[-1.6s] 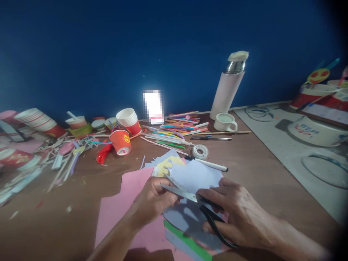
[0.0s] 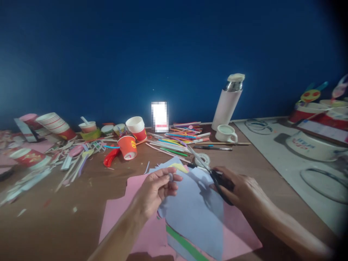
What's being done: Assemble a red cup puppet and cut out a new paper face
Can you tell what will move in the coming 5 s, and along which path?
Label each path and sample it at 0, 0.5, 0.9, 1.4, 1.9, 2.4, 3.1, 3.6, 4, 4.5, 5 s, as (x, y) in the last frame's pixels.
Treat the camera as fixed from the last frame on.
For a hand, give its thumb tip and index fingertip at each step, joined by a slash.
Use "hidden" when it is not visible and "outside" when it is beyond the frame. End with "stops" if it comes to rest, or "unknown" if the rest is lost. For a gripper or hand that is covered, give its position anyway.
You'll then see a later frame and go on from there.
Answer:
black-handled scissors: (213, 176) (244, 177) (240, 176) (246, 179) stops
pale blue-white paper sheet: (193, 210) (193, 210) (193, 210) (193, 210) (241, 169) (237, 162) (238, 163) (234, 169) (207, 211) (205, 207) (205, 218)
small white paper circle with marker lines: (170, 178) (166, 173) (148, 169) hidden hidden hidden hidden hidden hidden hidden hidden
left hand: (172, 177)/(176, 171) (166, 171)/(167, 172) (147, 166)/(148, 167) (156, 151)/(157, 151) (154, 156)/(154, 156) (170, 170)/(170, 169) (196, 199)/(199, 196) (189, 205)/(193, 204) (152, 212)/(146, 217) (167, 244)/(160, 245) (203, 206)/(197, 204)
right hand: (216, 182)/(212, 171) (253, 183)/(247, 176) (259, 185)/(249, 178) (187, 186)/(183, 170) (247, 154)/(246, 153) (244, 151)/(240, 151) (249, 150)/(243, 149) (243, 155)/(239, 156) (211, 186)/(215, 193) (210, 187)/(212, 184) (210, 189)/(210, 188)

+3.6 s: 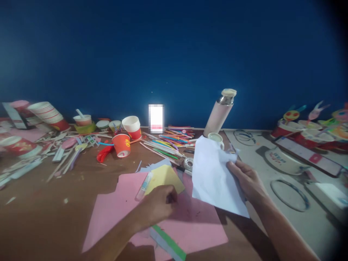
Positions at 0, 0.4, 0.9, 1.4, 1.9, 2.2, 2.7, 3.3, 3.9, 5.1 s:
pale blue-white paper sheet: (216, 175) (189, 210) (187, 207) (186, 216) (186, 216) (186, 216) (186, 216) (186, 216) (178, 203) (177, 195)
left hand: (173, 205)/(176, 204) (139, 209)/(133, 212) (149, 237)/(143, 237) (184, 206)/(180, 205) (185, 206)/(180, 207) (177, 206)/(177, 210) (168, 219)/(171, 217) (168, 214)/(174, 206) (162, 187)/(158, 186) (156, 164)/(156, 171)
right hand: (224, 165)/(222, 165) (194, 189)/(197, 195) (193, 189)/(196, 187) (193, 192)/(193, 190) (186, 204)/(184, 208) (184, 203)/(183, 209) (180, 197)/(179, 202) (178, 194)/(179, 201) (181, 197)/(179, 199) (192, 194)/(193, 201)

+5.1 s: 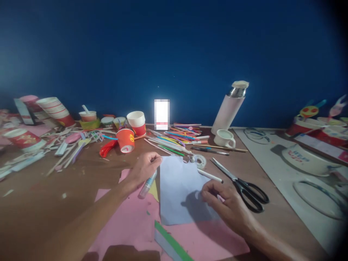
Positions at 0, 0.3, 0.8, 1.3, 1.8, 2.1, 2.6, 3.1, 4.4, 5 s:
white marker pen: (209, 175) (209, 175) (209, 175) (209, 175) (207, 173) (209, 160) (220, 158) (210, 187) (262, 167) (221, 200)
black marker cap: hidden hidden hidden hidden hidden (196, 154) (204, 150) (186, 194) (166, 238) (181, 175)
left hand: (163, 158)/(162, 165) (161, 160)/(162, 156) (170, 209)/(178, 206) (170, 209)/(181, 201) (170, 209)/(181, 200) (171, 208)/(181, 200) (171, 207)/(181, 200) (175, 212)/(174, 193) (180, 242)/(173, 241) (181, 180)/(176, 177)
right hand: (203, 191)/(205, 199) (191, 200)/(192, 207) (187, 192)/(188, 196) (217, 172)/(215, 175) (213, 176)/(212, 177) (222, 169)/(220, 167) (231, 164)/(228, 164) (224, 183)/(222, 183) (254, 170)/(243, 169) (215, 196)/(204, 195)

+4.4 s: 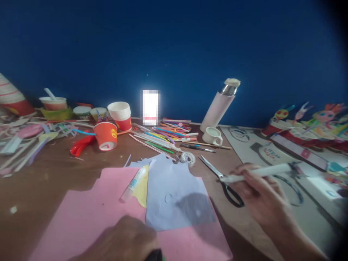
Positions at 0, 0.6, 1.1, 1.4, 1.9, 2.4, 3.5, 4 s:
white marker pen: (261, 173) (213, 205) (208, 205) (208, 204) (218, 207) (206, 190) (193, 199) (195, 199)
black marker cap: (155, 255) (171, 176) stops
left hand: outside/(162, 257) (172, 182)/(166, 179) (157, 188)/(165, 191) (161, 186)/(171, 188) (167, 224)/(170, 210) (169, 248)/(170, 212) (162, 215)/(167, 213) (163, 216)/(167, 213)
right hand: (249, 173)/(238, 172) (206, 199)/(195, 198) (203, 200)/(193, 198) (203, 200)/(193, 199) (203, 206)/(194, 193) (189, 192)/(183, 190) (178, 198)/(179, 198) (179, 197)/(180, 198)

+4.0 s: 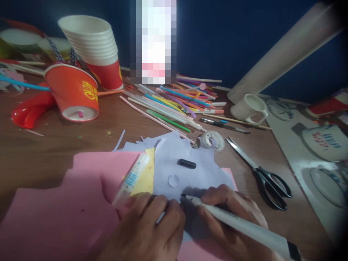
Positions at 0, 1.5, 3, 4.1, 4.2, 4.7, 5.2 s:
white marker pen: (242, 225) (244, 229) (247, 230) (248, 235) (247, 234) (253, 232) (271, 230)
left hand: (175, 225)/(180, 218) (185, 244)/(183, 216) (193, 250)/(189, 220) (190, 245)/(187, 221) (190, 245)/(186, 222) (194, 251)/(187, 222) (187, 247)/(186, 228)
right hand: (202, 203)/(207, 209) (205, 206)/(208, 213) (206, 208)/(209, 214) (205, 215)/(210, 220) (205, 215)/(210, 221) (207, 211)/(213, 219) (226, 192)/(223, 185)

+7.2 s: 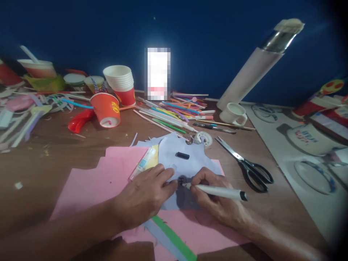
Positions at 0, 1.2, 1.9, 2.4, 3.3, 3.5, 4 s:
white marker pen: (216, 191) (228, 183) (227, 175) (220, 182) (217, 183) stops
left hand: (166, 186)/(173, 186) (168, 186)/(175, 185) (170, 169)/(170, 170) (177, 170)/(179, 164) (179, 177)/(180, 164) stops
right hand: (195, 187)/(196, 191) (199, 177)/(201, 180) (207, 169)/(206, 169) (200, 181)/(201, 186) (198, 183)/(198, 188) stops

